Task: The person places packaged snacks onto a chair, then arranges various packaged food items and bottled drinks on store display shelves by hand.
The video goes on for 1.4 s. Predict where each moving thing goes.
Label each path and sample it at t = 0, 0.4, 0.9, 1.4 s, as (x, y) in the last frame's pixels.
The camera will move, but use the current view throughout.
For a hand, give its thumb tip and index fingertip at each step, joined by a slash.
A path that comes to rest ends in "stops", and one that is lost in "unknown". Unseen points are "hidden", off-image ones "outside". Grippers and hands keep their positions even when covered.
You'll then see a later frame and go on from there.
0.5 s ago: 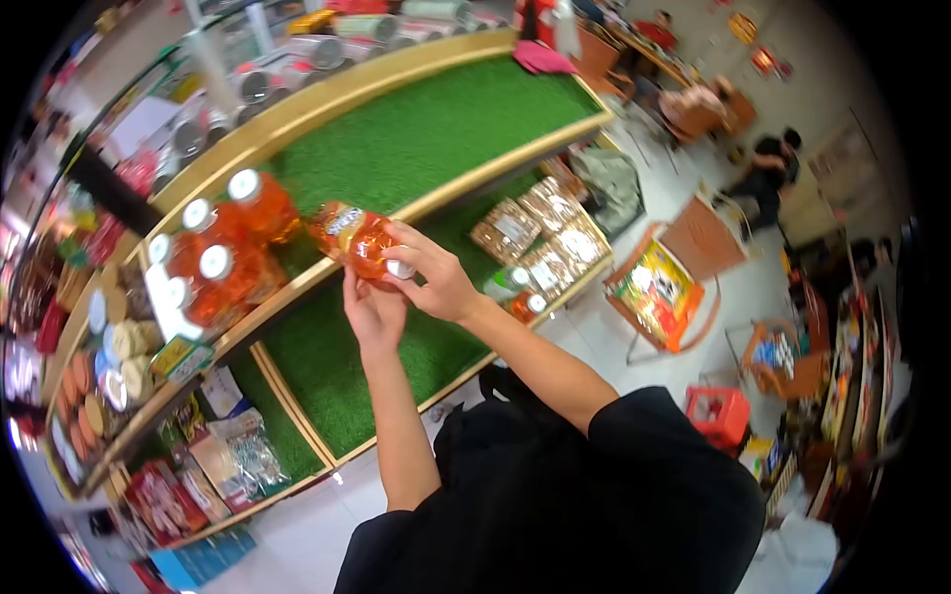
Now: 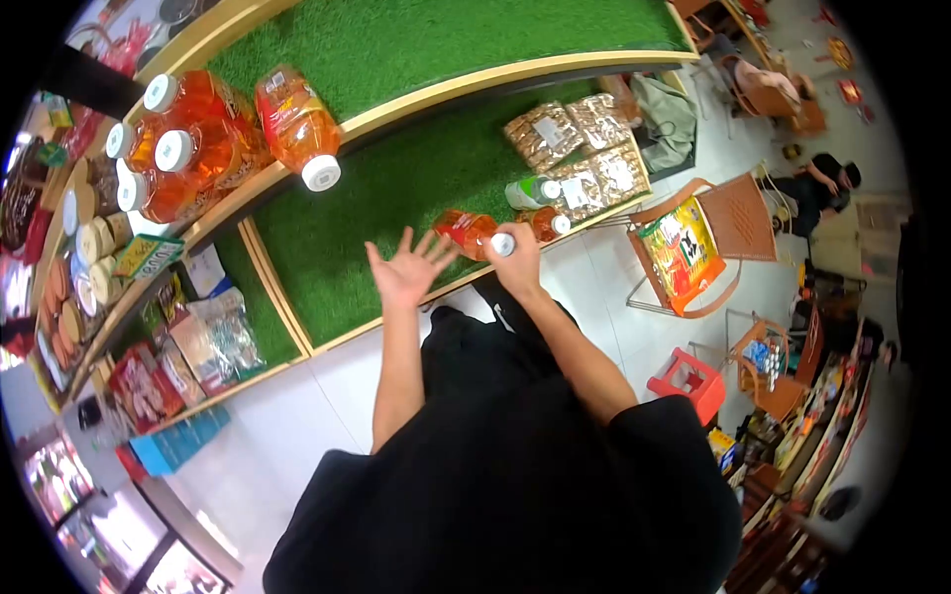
small orange drink bottle with white cap: (474, 235) (480, 245) (512, 230) (528, 242)
left hand: (372, 243)/(413, 227) (462, 247)/(476, 250) (500, 243)/(508, 244) (438, 340)/(442, 332)
right hand: (490, 242)/(501, 234) (484, 254)/(484, 245) (525, 237)/(522, 227) (522, 253)/(517, 237)

